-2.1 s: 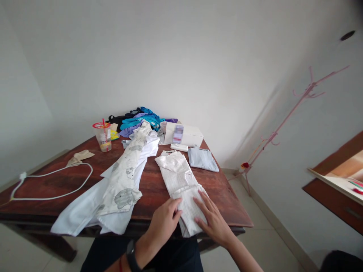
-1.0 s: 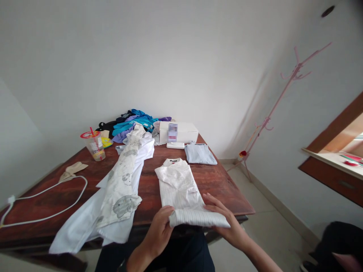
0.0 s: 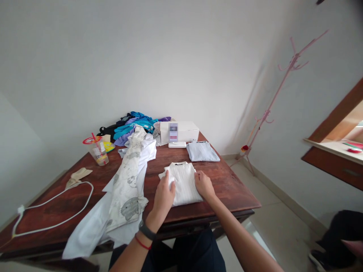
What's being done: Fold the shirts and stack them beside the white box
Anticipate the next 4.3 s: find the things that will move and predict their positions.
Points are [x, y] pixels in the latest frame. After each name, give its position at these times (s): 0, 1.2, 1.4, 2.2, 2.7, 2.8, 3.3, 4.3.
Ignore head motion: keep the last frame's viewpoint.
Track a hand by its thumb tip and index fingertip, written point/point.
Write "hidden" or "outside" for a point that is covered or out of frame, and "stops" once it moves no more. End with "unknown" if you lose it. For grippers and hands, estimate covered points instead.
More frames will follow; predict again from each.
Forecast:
left hand: [172, 182]/[170, 170] [183, 185]/[182, 170] [180, 181]/[179, 168] [178, 178]/[176, 169] [165, 198]/[166, 183] stops
right hand: [197, 174]/[195, 177] [182, 177]/[183, 167] [183, 177]/[183, 167] [184, 175]/[186, 166] [201, 180]/[197, 182] [200, 181]/[197, 185] [200, 180]/[195, 186] [191, 178]/[187, 180]

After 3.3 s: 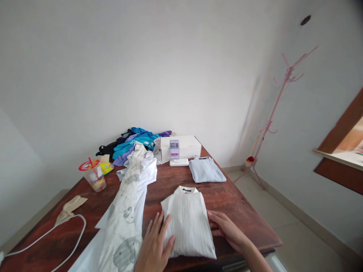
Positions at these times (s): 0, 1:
right hand: [207, 211]/[202, 217] [197, 210]/[192, 210]

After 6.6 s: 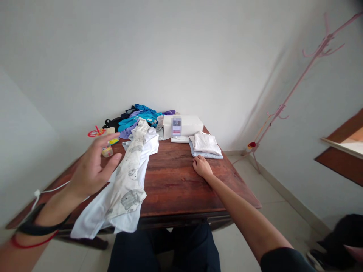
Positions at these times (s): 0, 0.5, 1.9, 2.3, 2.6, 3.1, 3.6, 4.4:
cream shirt with gray cat print: [130, 172] [130, 176] [140, 171] [188, 203] [195, 198] [190, 208] [181, 217] [173, 208]
right hand: [195, 161]/[194, 162] [195, 161]/[194, 162] [187, 164]/[183, 166] [187, 171]/[179, 169] [193, 162]/[189, 155] [191, 173]/[183, 162] [177, 192]/[177, 181] [194, 182]/[191, 176]

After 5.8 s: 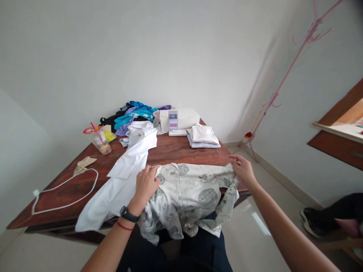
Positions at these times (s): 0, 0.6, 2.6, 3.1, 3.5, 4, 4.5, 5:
cream shirt with gray cat print: [184, 196] [181, 192] stops
left hand: [154, 177]/[158, 166] [118, 152]/[118, 149] [101, 140]/[99, 147] [115, 172]/[113, 171] [103, 158]/[104, 158] [131, 176]/[135, 167] [149, 182]/[148, 172] [147, 181]/[149, 173]

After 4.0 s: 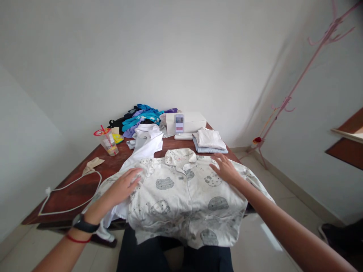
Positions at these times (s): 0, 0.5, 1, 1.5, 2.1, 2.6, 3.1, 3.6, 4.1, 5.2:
cream shirt with gray cat print: [184, 196] [184, 196] [184, 196] [184, 196] [184, 196] [184, 196] [184, 196] [184, 196] [181, 196] [168, 193]
left hand: [137, 179]/[142, 170] [154, 186]/[154, 176] [152, 186]/[154, 177] [152, 186]/[154, 178] [152, 185]/[153, 179] [151, 185]/[153, 179] [151, 185]/[153, 179] [151, 185]/[153, 179] [159, 183]/[160, 175] [219, 180]/[214, 169]
right hand: [212, 166]/[211, 159] [202, 174]/[203, 165] unknown

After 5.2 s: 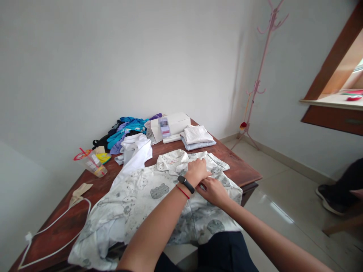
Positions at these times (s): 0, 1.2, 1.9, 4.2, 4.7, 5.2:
cream shirt with gray cat print: [167, 200] [168, 200] [175, 205] [176, 203] [173, 203] [172, 201]
left hand: [210, 173]/[205, 164] [213, 174]/[206, 166] [187, 143]/[186, 147] [138, 192]/[138, 185] [137, 190]/[135, 183] [139, 199]/[137, 188]
right hand: [198, 185]/[199, 188] [198, 185]/[203, 193] [201, 180]/[201, 182] [201, 185]/[198, 174] [192, 212]/[183, 206] [194, 171]/[195, 162]

